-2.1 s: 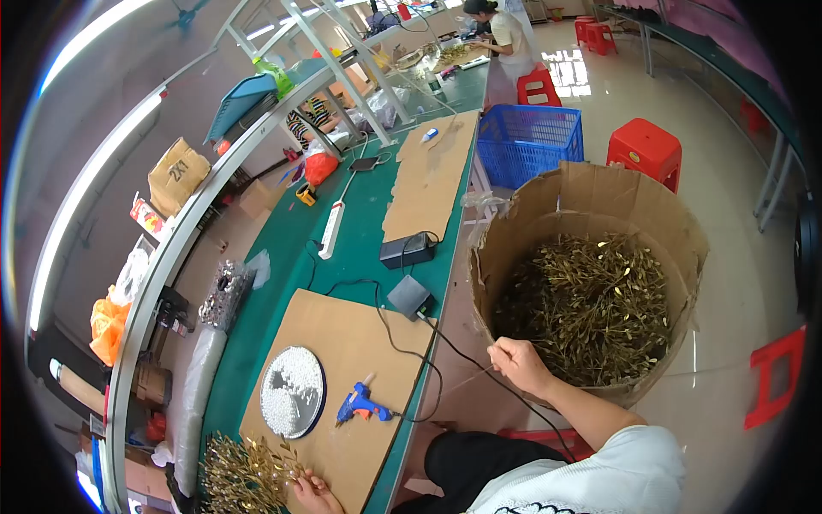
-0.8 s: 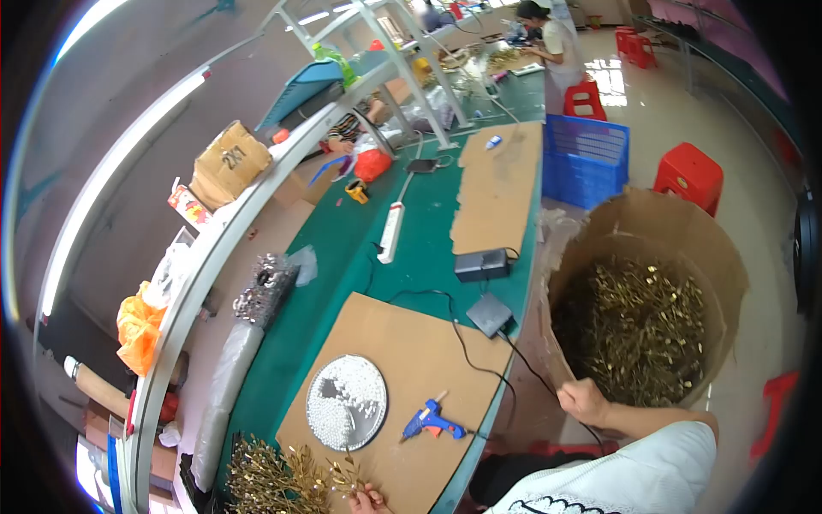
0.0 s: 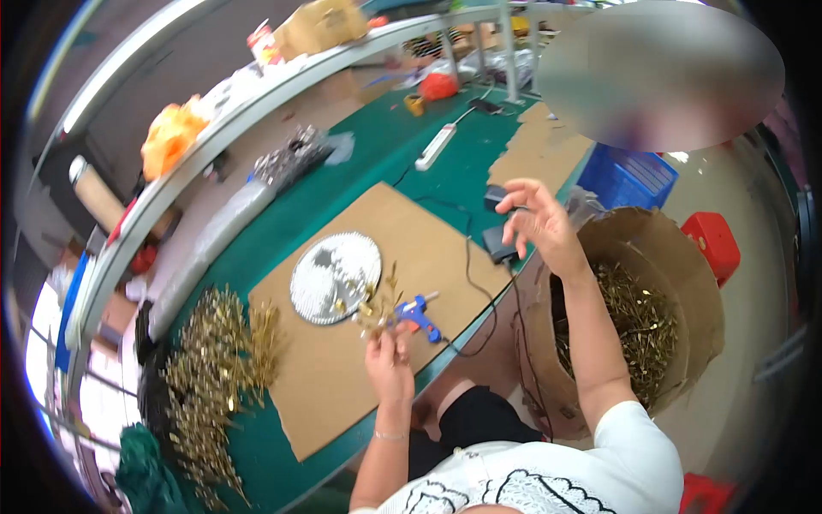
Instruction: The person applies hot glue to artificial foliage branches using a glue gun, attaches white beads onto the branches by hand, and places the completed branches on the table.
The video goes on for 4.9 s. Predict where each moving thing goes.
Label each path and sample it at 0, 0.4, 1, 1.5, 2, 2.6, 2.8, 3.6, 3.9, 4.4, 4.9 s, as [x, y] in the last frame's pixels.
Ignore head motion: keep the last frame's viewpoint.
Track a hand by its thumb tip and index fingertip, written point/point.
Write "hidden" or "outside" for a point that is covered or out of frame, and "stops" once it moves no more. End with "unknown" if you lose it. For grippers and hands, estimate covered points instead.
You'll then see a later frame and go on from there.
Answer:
gold leafy branch with white beads: [376, 306] [358, 323] [329, 350] [316, 360] [310, 355] [306, 316] [313, 320] [335, 324] stops
blue hot glue gun: [416, 314] [416, 314] [416, 314] [416, 314] [416, 314] [416, 314] [406, 313] [386, 319] [378, 322] stops
left hand: [385, 335]/[385, 325] [352, 368]/[352, 361] [339, 369]/[342, 361] [325, 382]/[327, 376] [317, 376]/[322, 371] [318, 339]/[318, 330] [320, 340]/[323, 332] [333, 343]/[343, 334] stops
right hand: [516, 213]/[510, 186] [242, 431]/[232, 428] [298, 385]/[286, 381] [440, 367]/[437, 374] [442, 375]/[448, 388] [427, 329]/[438, 318] [417, 329]/[424, 324] [383, 344]/[381, 337] [375, 346]/[375, 341] stops

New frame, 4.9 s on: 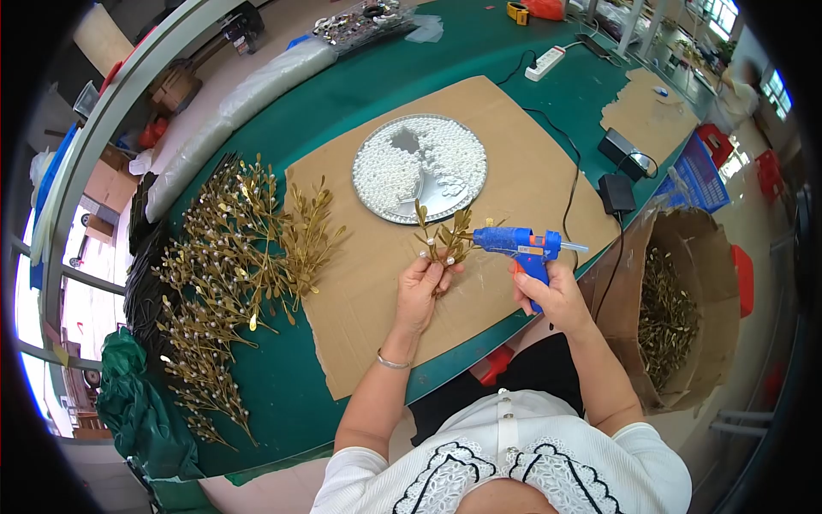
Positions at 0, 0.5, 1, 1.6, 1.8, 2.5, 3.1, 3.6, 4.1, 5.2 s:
gold leafy branch with white beads: [446, 239] [444, 237] [443, 237] [432, 233] [410, 225] [376, 222] [366, 219] [398, 224] [402, 226] [417, 228]
blue hot glue gun: [521, 247] [520, 248] [521, 249] [530, 251] [564, 235] [528, 237] stops
small white bead: hidden hidden hidden hidden hidden hidden hidden [462, 216] [463, 223] [477, 224]
left hand: [438, 262]/[449, 249] [437, 262]/[448, 250] [437, 261]/[448, 249] [429, 258]/[442, 247] [408, 253]/[415, 245] [376, 250]/[378, 242] [371, 249]/[371, 245] [401, 255]/[402, 250] [404, 254]/[406, 245] [414, 256]/[418, 247]
right hand: [519, 277]/[515, 275] [519, 281]/[513, 275] [518, 282]/[512, 274] [531, 283]/[522, 270] [580, 257]/[561, 249] [489, 195]/[490, 192] [413, 190]/[413, 191] [468, 213]/[462, 213] [473, 223]/[462, 223] [486, 221]/[476, 225]

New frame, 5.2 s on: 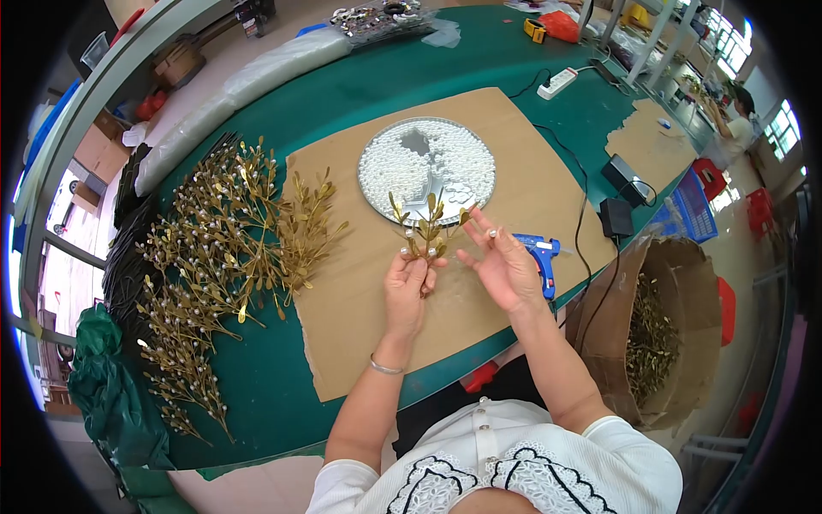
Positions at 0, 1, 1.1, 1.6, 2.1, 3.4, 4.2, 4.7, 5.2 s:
gold leafy branch with white beads: [428, 231] [425, 231] [425, 230] [427, 231] [436, 234] [455, 244] stops
small white bead: [492, 234] [500, 251] [500, 250] [498, 249] [498, 247] [476, 244] hidden hidden hidden
left hand: [421, 259]/[426, 252] [419, 258]/[423, 250] [420, 258]/[423, 250] [421, 259]/[425, 250] [428, 261]/[432, 252] [442, 269]/[448, 263] stops
right hand: [501, 232]/[491, 235] [509, 254]/[498, 242] [510, 253]/[497, 241] [507, 250]/[497, 246] [499, 250]/[499, 244] [478, 248]/[477, 239] stops

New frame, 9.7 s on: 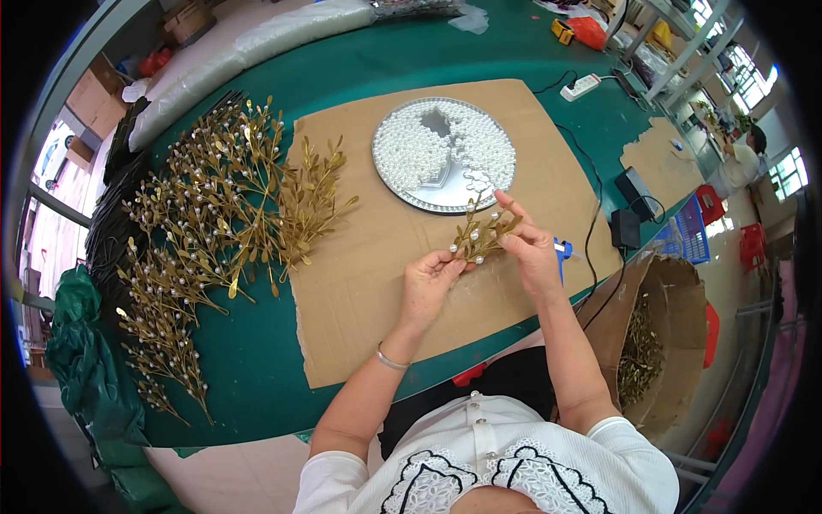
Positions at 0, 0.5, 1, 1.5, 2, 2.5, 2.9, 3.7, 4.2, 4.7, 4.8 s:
right hand: [502, 242]/[503, 248] [499, 240]/[499, 245] [495, 234]/[487, 238] [503, 236]/[497, 238] [496, 229]/[491, 238] [510, 243]/[509, 251] [512, 232]/[529, 173] [503, 245]/[496, 235] stops

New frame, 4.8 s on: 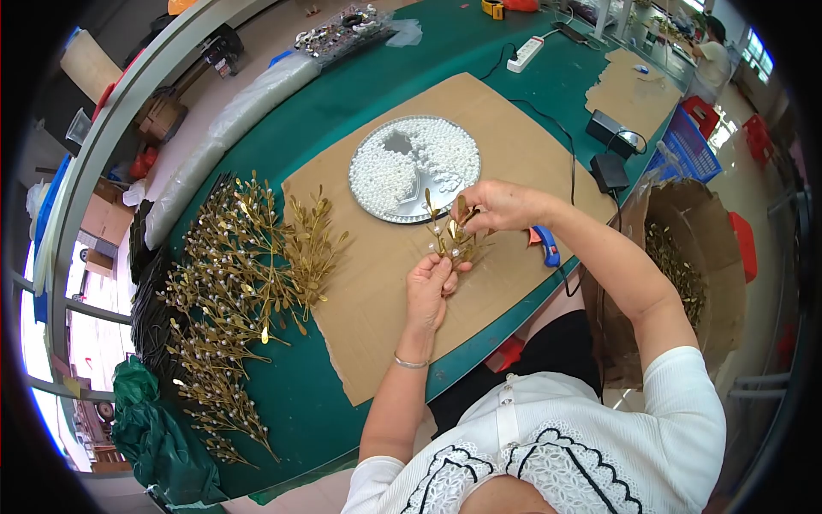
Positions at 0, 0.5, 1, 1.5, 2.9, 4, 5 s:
gold leafy branch with white beads: [452, 235] [452, 236] [452, 236] [453, 237] [451, 233] [443, 231] [427, 226]
left hand: [446, 258]/[453, 256] [446, 257]/[452, 256] [446, 258]/[453, 256] [446, 258]/[453, 257] [445, 258]/[452, 256] [434, 260]/[443, 255] [424, 256]/[430, 249]
right hand: [471, 231]/[462, 223] [461, 229]/[458, 223] [471, 230]/[460, 222] [462, 233]/[461, 230] [473, 234]/[464, 221] [539, 168]/[521, 149] [593, 240]/[590, 245]

